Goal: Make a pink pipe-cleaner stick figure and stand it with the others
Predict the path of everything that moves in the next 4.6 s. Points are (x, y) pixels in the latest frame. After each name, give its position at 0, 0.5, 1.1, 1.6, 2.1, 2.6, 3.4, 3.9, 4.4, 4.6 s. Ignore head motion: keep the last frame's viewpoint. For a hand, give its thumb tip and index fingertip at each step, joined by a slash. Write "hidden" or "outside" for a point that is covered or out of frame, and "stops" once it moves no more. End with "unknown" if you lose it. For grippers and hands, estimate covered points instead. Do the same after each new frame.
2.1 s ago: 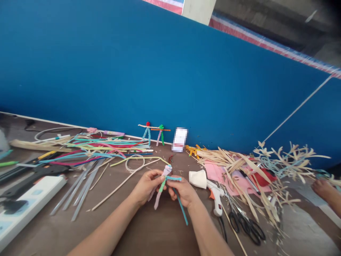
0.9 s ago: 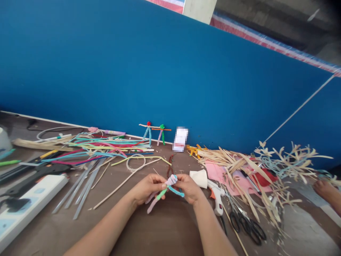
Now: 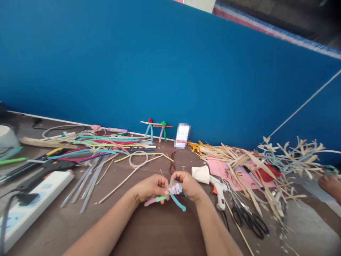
pink pipe-cleaner stick figure with blue arms: (169, 193) (170, 194) (174, 172) (168, 173) (165, 170) (165, 172) (167, 181) (165, 174) (163, 172) (164, 178)
left hand: (170, 195)/(169, 195) (171, 193)/(171, 197) (169, 175)/(171, 167) (169, 172)/(169, 172) (168, 169)/(166, 167) (168, 170)/(166, 171) (171, 180)/(168, 183) unknown
right hand: (170, 186)/(171, 184) (170, 188)/(169, 186) (176, 169)/(177, 171) (172, 170)/(172, 171) (173, 169)/(170, 172) (170, 173)/(169, 175) (173, 177)/(173, 178) (172, 176)/(167, 173) (170, 174)/(168, 176) (171, 176)/(172, 178)

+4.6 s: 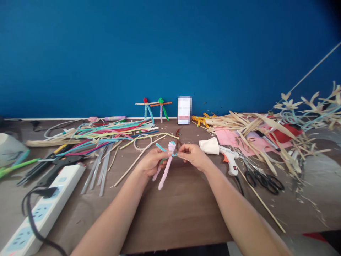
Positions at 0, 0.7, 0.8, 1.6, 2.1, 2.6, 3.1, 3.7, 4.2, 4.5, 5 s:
pink pipe-cleaner stick figure with blue arms: (169, 156) (167, 152) (166, 151) (167, 157) (169, 157) (164, 151) (166, 150) (170, 157) (168, 154) (166, 151) (166, 153)
left hand: (173, 154)/(171, 158) (171, 146)/(166, 155) (171, 145)/(166, 154) (174, 158)/(169, 161) (175, 158)/(170, 162) (169, 147)/(166, 151) (170, 148)/(170, 148) (175, 156)/(173, 158) (174, 152)/(169, 159) (170, 147)/(167, 154) (171, 149)/(169, 154)
right hand: (177, 153)/(179, 155) (176, 155)/(171, 155) (176, 155)/(171, 154) (178, 156)/(179, 157) (178, 152)/(177, 154) (175, 154)/(172, 155) (172, 155)/(172, 158) (179, 152)/(181, 155) (178, 152)/(176, 154) (176, 156)/(173, 158) (175, 152)/(174, 155)

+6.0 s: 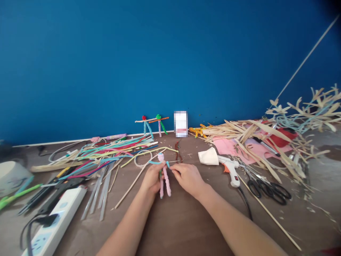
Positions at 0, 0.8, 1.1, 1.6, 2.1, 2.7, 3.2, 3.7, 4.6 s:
pink pipe-cleaner stick figure with blue arms: (163, 166) (166, 170) (162, 167) (164, 169) (161, 167) (164, 171) (162, 167) (163, 166) (173, 165)
left hand: (167, 162)/(166, 168) (172, 168)/(168, 174) (167, 163)/(164, 170) (169, 166)/(166, 171) (166, 163)/(162, 170) (169, 167)/(167, 170) (166, 162)/(165, 165) unknown
right hand: (174, 170)/(170, 170) (179, 163)/(177, 166) (175, 170)/(172, 171) (178, 165)/(177, 166) (174, 171)/(171, 172) (179, 163)/(177, 165) (173, 172)/(171, 171) (185, 155)/(171, 169) (174, 164)/(175, 166)

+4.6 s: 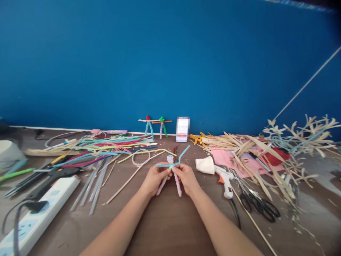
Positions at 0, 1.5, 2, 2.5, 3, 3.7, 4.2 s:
pink pipe-cleaner stick figure with blue arms: (171, 168) (168, 165) (172, 167) (173, 169) (172, 169) (178, 181) (176, 178)
left hand: (172, 170)/(171, 166) (169, 165)/(169, 167) (171, 168)/(171, 166) (174, 171)/(173, 169) (170, 166)/(171, 170) (178, 175)/(176, 180) (174, 172)/(172, 178)
right hand: (172, 167)/(172, 169) (183, 161)/(183, 159) (176, 166)/(175, 168) (174, 168)/(174, 170) (175, 166)/(175, 169) (179, 171)/(177, 170) (178, 169)/(176, 168)

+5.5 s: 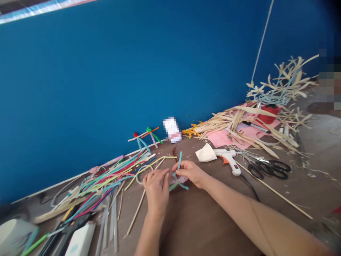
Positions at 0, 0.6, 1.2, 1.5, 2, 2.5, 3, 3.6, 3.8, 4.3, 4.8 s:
left hand: (166, 175)/(169, 170) (169, 175)/(171, 175) (166, 176)/(167, 177) (158, 173)/(158, 174) (173, 176)/(175, 175) (171, 176)/(172, 175) (171, 176)/(172, 175) (167, 175)/(169, 173) (167, 175)/(169, 174) (167, 176)/(168, 176) (159, 174)/(160, 176)
right hand: (175, 172)/(173, 171) (175, 176)/(172, 174) (173, 179)/(169, 176) (175, 172)/(171, 170) (174, 173)/(170, 169) (173, 174)/(169, 172) (174, 174)/(169, 172) (173, 175)/(170, 173) (172, 176)/(169, 173) (172, 177)/(169, 174) (177, 164)/(175, 164)

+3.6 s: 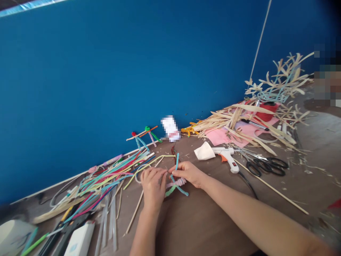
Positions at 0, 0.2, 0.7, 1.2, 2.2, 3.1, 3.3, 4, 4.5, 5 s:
pink pipe-cleaner stick figure with blue arms: (176, 184) (176, 184) (176, 185) (176, 176) (179, 171) (174, 175) (173, 175) (173, 182) (162, 178) (162, 179)
left hand: (166, 174)/(168, 172) (166, 173)/(167, 172) (166, 174)/(167, 174) (157, 172)/(159, 175) (179, 177)/(174, 167) (173, 174)/(175, 171) (171, 174)/(174, 173) (172, 181)/(178, 183) (163, 174)/(167, 174) (165, 175)/(167, 178)
right hand: (172, 173)/(168, 171) (171, 174)/(168, 172) (171, 175)/(167, 173) (176, 163)/(173, 162) (179, 159)/(177, 155) (172, 170)/(171, 170) (173, 169)/(172, 167) (176, 168)/(175, 167) (170, 180)/(163, 180) (175, 170)/(173, 171)

